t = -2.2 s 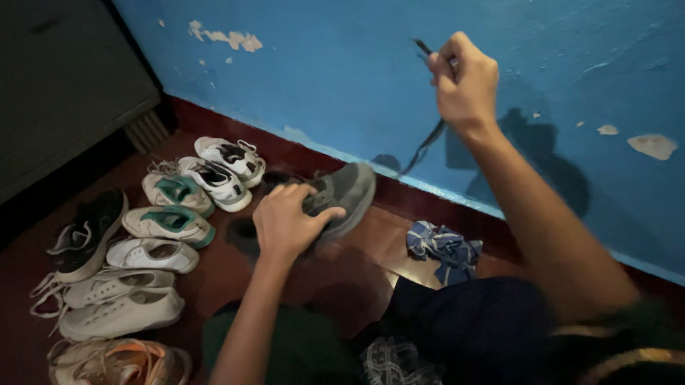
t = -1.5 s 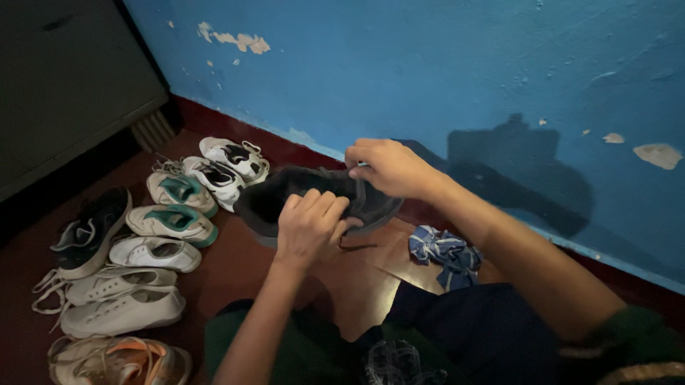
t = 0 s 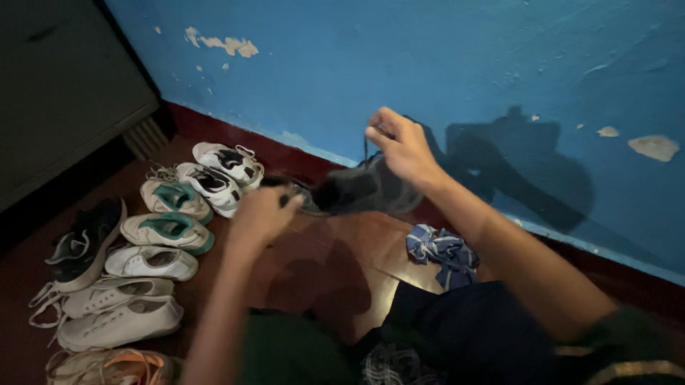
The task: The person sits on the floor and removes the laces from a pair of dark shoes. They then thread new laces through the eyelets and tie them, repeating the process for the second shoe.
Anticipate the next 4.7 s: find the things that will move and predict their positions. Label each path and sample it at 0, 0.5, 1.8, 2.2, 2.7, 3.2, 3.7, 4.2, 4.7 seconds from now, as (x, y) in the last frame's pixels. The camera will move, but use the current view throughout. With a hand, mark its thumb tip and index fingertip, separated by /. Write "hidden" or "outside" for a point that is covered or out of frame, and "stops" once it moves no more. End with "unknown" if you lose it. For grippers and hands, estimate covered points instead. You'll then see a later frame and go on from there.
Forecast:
dark grey sneaker: (369, 190) (395, 266) (303, 257) stops
black shoelace: (366, 148) (370, 147) (340, 153) (335, 157) (327, 174) (330, 169) (302, 141) (340, 167) (364, 176)
left hand: (300, 197)/(287, 199) (382, 213)/(380, 211) (342, 164)/(323, 150) (356, 181)/(355, 172) (310, 138)/(329, 141) (326, 132)/(341, 142) (293, 110)/(307, 138) (323, 129)/(343, 132) (346, 151)/(372, 150)
right hand: (365, 128)/(370, 126) (361, 57)/(359, 65) (346, 156)/(338, 150) (340, 117)/(331, 124) (334, 173)/(328, 165) (321, 175)/(320, 129) (310, 227)/(303, 209) (328, 138)/(336, 148) (368, 114)/(372, 137)

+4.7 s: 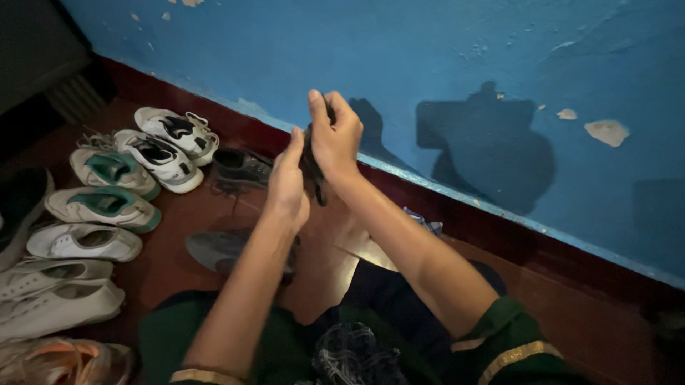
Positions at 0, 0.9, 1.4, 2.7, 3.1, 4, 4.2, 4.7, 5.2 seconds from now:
dark grey sneaker: (233, 252) (233, 252) (233, 252) (262, 270) (249, 225) (145, 219) (154, 227) (206, 222) (238, 238)
black shoelace: (310, 160) (285, 172) (330, 157) hidden hidden hidden hidden hidden hidden
left hand: (290, 133)/(319, 132) (206, 136)/(243, 148) (320, 151)/(326, 144) (165, 230)/(187, 247) (181, 218)/(198, 239) (210, 263)/(192, 229) (214, 271)/(195, 235) (146, 242)/(171, 254) (117, 273)/(142, 291)
right hand: (313, 92)/(318, 118) (318, 131)/(302, 136) (343, 126)/(319, 126) (298, 286)/(298, 254) (295, 257)/(284, 243) (214, 249)/(190, 239) (223, 257)/(192, 244) (263, 241)/(249, 238) (276, 256)/(258, 245)

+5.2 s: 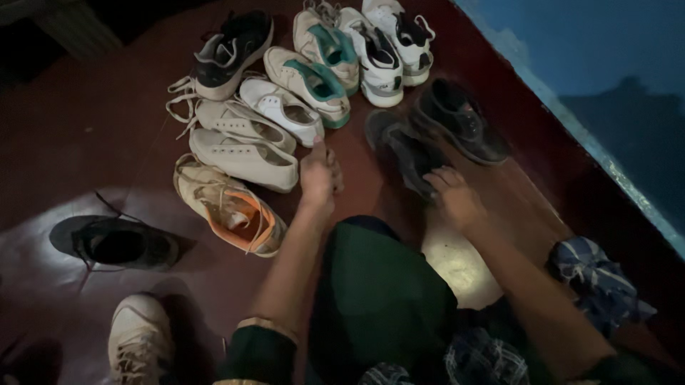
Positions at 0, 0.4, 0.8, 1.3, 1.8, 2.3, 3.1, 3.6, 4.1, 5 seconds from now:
black shoelace: hidden (381, 158) (411, 140) (397, 152) (385, 164) stops
dark grey sneaker: outside outside outside outside outside outside outside outside outside (48, 262)
black shoelace: hidden hidden hidden hidden hidden outside outside outside (26, 291) outside
left hand: (316, 137)/(327, 163) (354, 133)/(381, 133) (342, 152)/(350, 145) (308, 160)/(318, 152) (230, 215)/(230, 207) (99, 280)/(78, 272) (22, 293)/outside (61, 303)/outside (71, 306)/(69, 307) outside
right hand: (437, 195)/(426, 174) (382, 173)/(376, 142) (414, 151)/(421, 120) (327, 174)/(324, 152) (301, 195)/(301, 179) (252, 241)/(251, 221) (76, 318)/(79, 307) (139, 301)/(140, 298) (137, 305)/(133, 294) (183, 261)/(180, 215)

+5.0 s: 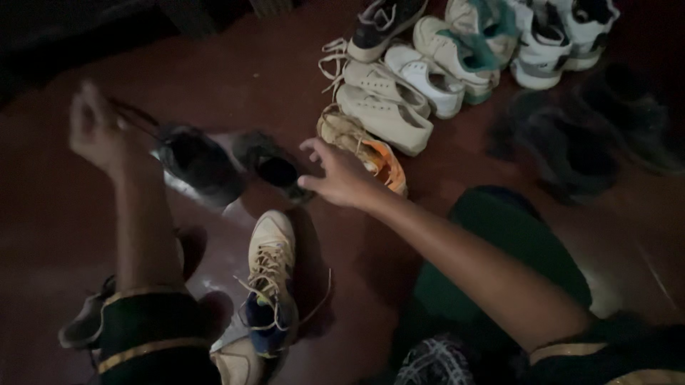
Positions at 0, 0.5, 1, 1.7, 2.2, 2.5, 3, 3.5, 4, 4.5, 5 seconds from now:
dark grey sneaker: (199, 164) (364, 94) outside outside outside outside outside outside outside outside outside
black shoelace: (134, 114) outside outside outside outside outside outside outside outside (675, 264) outside
left hand: (100, 88)/(117, 111) outside outside outside outside outside outside outside (647, 152)/(649, 137) (661, 214)/outside (682, 254)/outside
right hand: (299, 182)/(303, 144) (339, 168)/(394, 62) outside outside outside outside outside outside outside outside outside

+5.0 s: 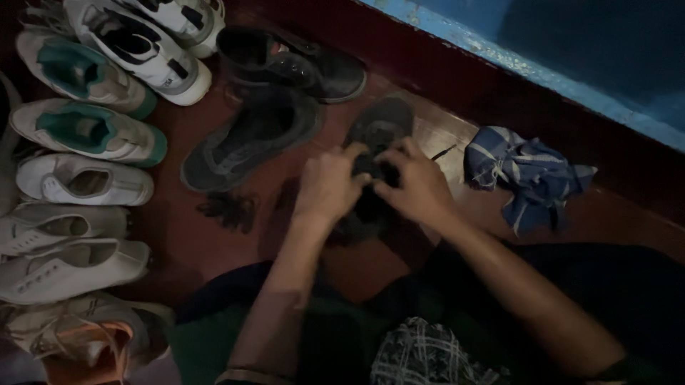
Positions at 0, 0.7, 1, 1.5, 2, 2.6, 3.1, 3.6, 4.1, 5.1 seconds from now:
dark grey sneaker: (371, 166) (377, 162) (374, 166) (377, 155) (372, 151) (368, 146) (372, 154) (366, 149) (365, 148) (368, 155)
black shoelace: (375, 158) (381, 154) (376, 151) (384, 148) (391, 141) (375, 135) (376, 136) (367, 128) (358, 133) (365, 130)
left hand: (363, 176)/(363, 149) (372, 165)/(377, 157) (370, 153)/(364, 149) (378, 145)/(374, 154) (376, 145)/(372, 153) (369, 140)/(370, 127) (369, 136)/(371, 133) (334, 120)/(293, 80) (348, 155)/(348, 133) (350, 149)/(340, 141)
right hand: (373, 185)/(377, 155) (388, 176)/(390, 159) (391, 166)/(396, 147) (394, 158)/(396, 145) (390, 162)/(389, 149) (387, 157)/(387, 154) (391, 153)/(395, 150) (389, 150)/(390, 142) (366, 148)/(358, 131) (373, 136)/(384, 142)

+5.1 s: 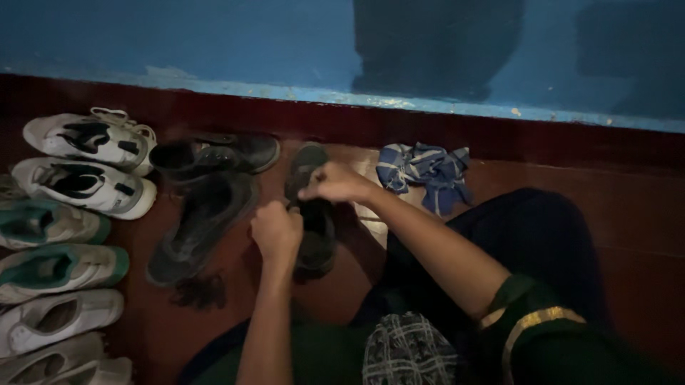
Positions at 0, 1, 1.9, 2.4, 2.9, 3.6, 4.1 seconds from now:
dark grey sneaker: (310, 212) (312, 201) (313, 198) (317, 196) (314, 200) (314, 202) (307, 205)
black shoelace: (302, 192) (303, 179) (315, 175) (322, 175) (314, 185) (310, 182) (309, 187)
left hand: (293, 210)/(284, 207) (294, 209)/(285, 203) (295, 201)/(294, 177) (301, 208)/(313, 178) (308, 184)/(305, 186) (311, 193)/(311, 190) (310, 197)/(304, 194)
right hand: (309, 195)/(321, 198) (310, 202)/(299, 187) (321, 193)/(310, 178) (328, 179)/(328, 172) (321, 194)/(321, 181) (332, 197)/(333, 192) (328, 196)/(331, 196)

